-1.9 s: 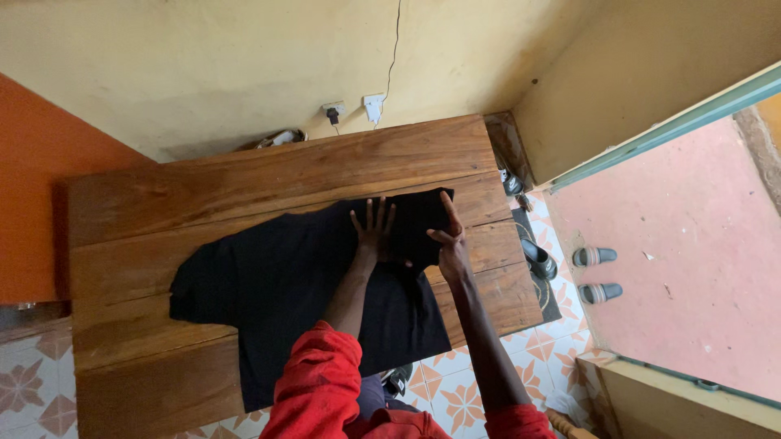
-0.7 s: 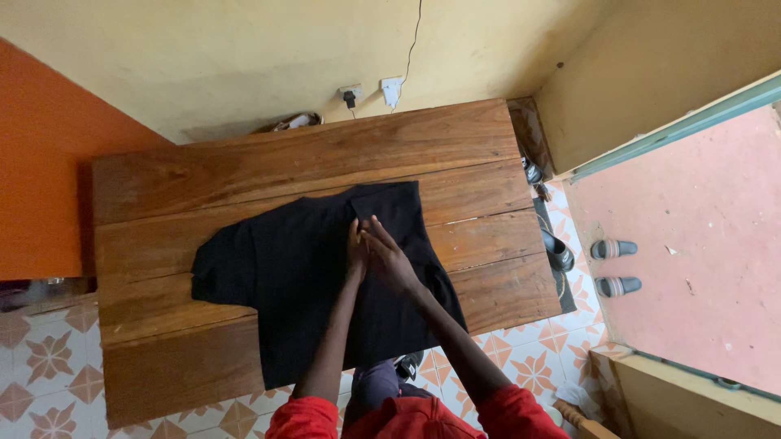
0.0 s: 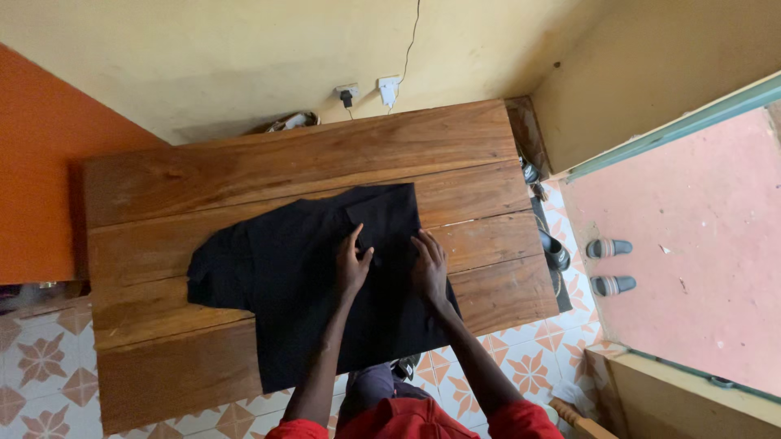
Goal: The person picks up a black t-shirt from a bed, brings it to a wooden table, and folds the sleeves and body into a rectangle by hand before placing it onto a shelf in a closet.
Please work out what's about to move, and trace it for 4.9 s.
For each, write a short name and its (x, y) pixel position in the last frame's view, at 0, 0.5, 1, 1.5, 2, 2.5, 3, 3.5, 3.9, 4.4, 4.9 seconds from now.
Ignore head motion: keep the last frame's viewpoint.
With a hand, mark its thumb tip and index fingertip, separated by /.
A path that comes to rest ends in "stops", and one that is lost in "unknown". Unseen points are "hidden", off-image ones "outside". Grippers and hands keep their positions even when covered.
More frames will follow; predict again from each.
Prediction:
black t-shirt: (330, 283) (329, 281) (327, 280) (293, 277) (316, 276) (321, 280) (328, 283) (329, 284) (329, 285) (322, 288) (321, 287)
left hand: (372, 248)/(361, 224) (299, 265)/(285, 250) (297, 262)/(280, 245) (183, 264)/(153, 263) (182, 248)/(186, 247) (188, 265)/(146, 241) (182, 241)/(169, 230) (191, 254)/(180, 248) (176, 245)/(177, 237) (195, 299)/(173, 258) (191, 296)/(161, 249)
right hand: (421, 258)/(415, 237) (369, 220)/(382, 193) (362, 222)/(377, 193) (315, 223)/(319, 193) (227, 275)/(230, 237) (235, 279)/(240, 239) (255, 269)/(249, 236) (259, 273)/(259, 230) (257, 277)/(260, 230) (254, 290)/(255, 231) (249, 300)/(253, 231)

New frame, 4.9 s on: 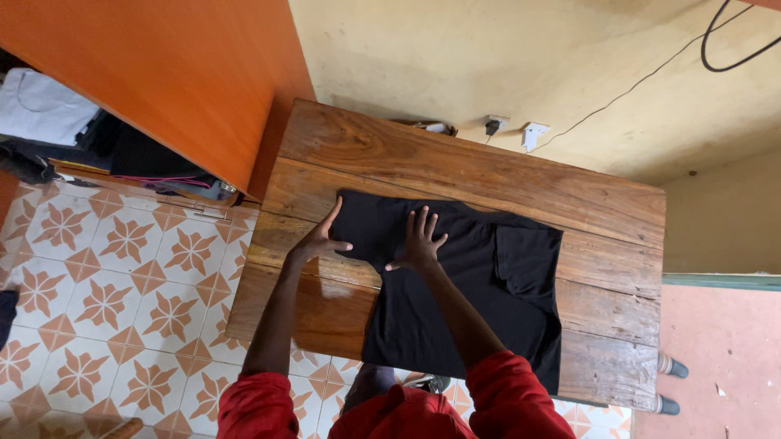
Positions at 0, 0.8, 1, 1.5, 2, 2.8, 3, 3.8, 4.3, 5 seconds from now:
black t-shirt: (464, 288) (469, 295) (470, 295) (471, 297) (467, 292) (472, 298) (468, 295) (470, 293) (468, 294) (459, 254)
left hand: (352, 249)/(340, 197) (439, 271)/(454, 236) (447, 290)/(461, 264) (409, 299)/(422, 291) (424, 236)/(429, 218) (443, 246)/(440, 217) (449, 265)/(455, 238) (449, 291)/(444, 258) (437, 292)/(425, 261) (438, 202)/(431, 171)
right hand: (387, 272)/(414, 212) (473, 238)/(437, 231) (469, 240)/(447, 235) (449, 253)/(462, 235) (451, 268)/(468, 257) (450, 279)/(455, 272) (463, 284)/(466, 272) (495, 288)/(525, 271) (499, 299)/(517, 282) (498, 211)/(514, 193)

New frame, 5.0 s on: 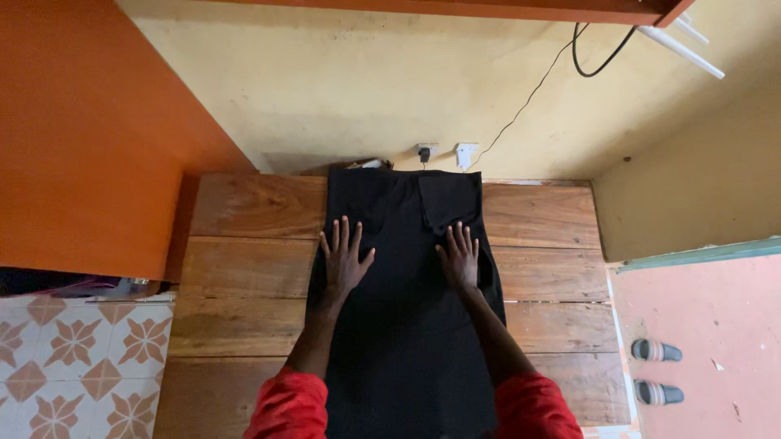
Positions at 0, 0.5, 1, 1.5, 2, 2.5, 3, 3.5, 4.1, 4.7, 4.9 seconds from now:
black t-shirt: (406, 299) (400, 293) (409, 311) (405, 322) (408, 329) (403, 343) (401, 364) (401, 374) (398, 365) (390, 295) (389, 279)
left hand: (373, 250)/(359, 222) (382, 261)/(366, 236) (354, 301)/(343, 279) (326, 411)/(312, 390) outside outside outside outside (276, 435)/(274, 418) (279, 264)/(280, 255) (281, 227)/(278, 225)
right hand: (437, 246)/(449, 224) (421, 259)/(433, 239) (481, 321)/(492, 303) (473, 392)/(485, 370) outside/(474, 433) outside outside outside (549, 409)/(547, 403) (521, 269)/(521, 266) (506, 232)/(507, 231)

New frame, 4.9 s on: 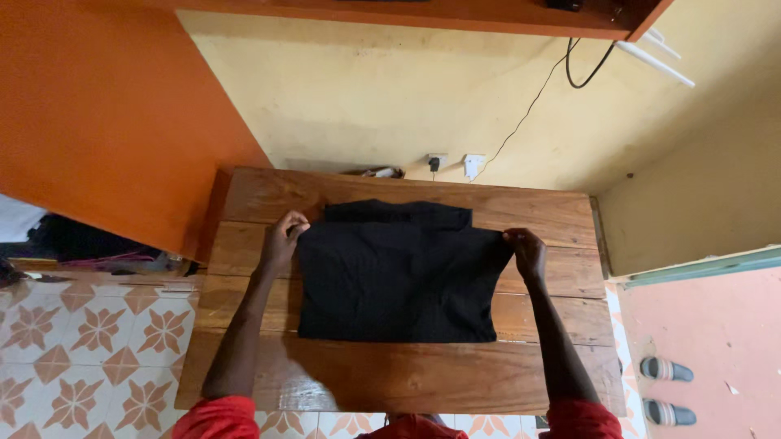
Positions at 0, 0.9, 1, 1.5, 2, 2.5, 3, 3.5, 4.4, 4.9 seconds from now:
black t-shirt: (400, 274) (403, 272) (402, 272) (402, 274) (403, 272) (410, 262) (408, 274) (405, 280) (407, 304) (407, 304)
left hand: (307, 224)/(304, 223) (324, 206)/(320, 209) (322, 207)/(319, 209) (321, 206)/(318, 209) (312, 213)/(304, 214) (310, 291)/(305, 295) (319, 329)/(311, 326) (308, 334)/(305, 332) (323, 359)/(314, 351) (429, 330)/(426, 307)
right hand: (505, 233)/(506, 232) (489, 210)/(490, 211) (492, 211)/(492, 212) (494, 216)/(494, 217) (496, 210)/(497, 209) (508, 269)/(509, 270) (504, 323)/(505, 321) (496, 335)/(498, 332) (512, 364)/(522, 358) (434, 330)/(440, 309)

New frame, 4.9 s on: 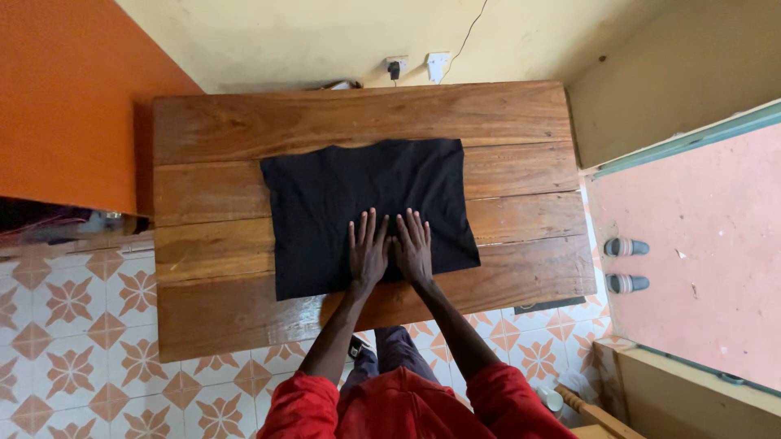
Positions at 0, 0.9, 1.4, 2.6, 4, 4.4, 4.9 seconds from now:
left hand: (390, 238)/(385, 216) (388, 232)/(380, 208) (388, 225)/(381, 200) (381, 184)/(372, 154) (389, 184)/(369, 150) (301, 176)/(285, 156) (295, 174)/(278, 156)
right hand: (395, 238)/(400, 216) (440, 224)/(456, 204) (392, 229)/(397, 205) (410, 191)/(425, 167) (386, 171)/(389, 149) (346, 175)/(348, 152) (346, 172)/(351, 144)

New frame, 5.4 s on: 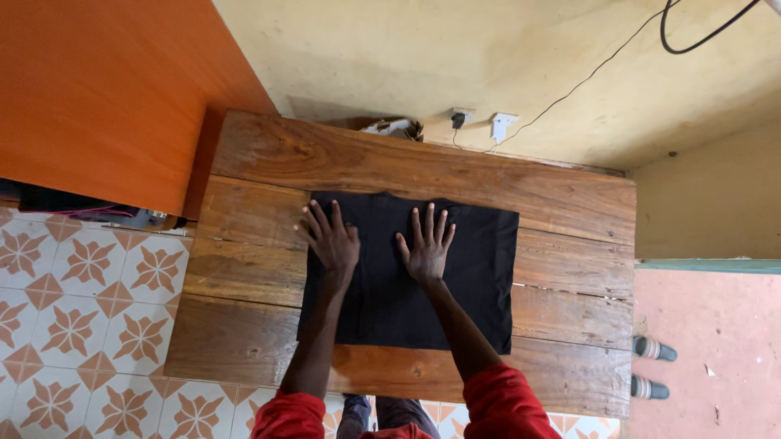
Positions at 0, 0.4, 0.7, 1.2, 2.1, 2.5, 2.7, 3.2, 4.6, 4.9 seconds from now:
black t-shirt: (409, 272) (409, 272) (409, 272) (409, 272) (409, 272) (409, 272) (409, 272) (409, 272) (395, 282) (399, 289)
left hand: (348, 221)/(332, 201) (401, 237)/(390, 210) (366, 223)/(353, 198) (339, 218)/(322, 196) (388, 295)/(381, 270) (343, 296)/(326, 273) (329, 303)/(311, 279) (306, 325)/(288, 302) (273, 280)/(282, 265) (314, 268)/(302, 236)
right hand: (399, 235)/(417, 208) (400, 235)/(417, 209) (400, 236)/(418, 209) (398, 237)/(417, 211) (396, 279)/(410, 258) (389, 307)/(398, 286) (388, 312)/(396, 291) (385, 325)/(393, 304) (292, 352)/(297, 349) (310, 368)/(299, 354)

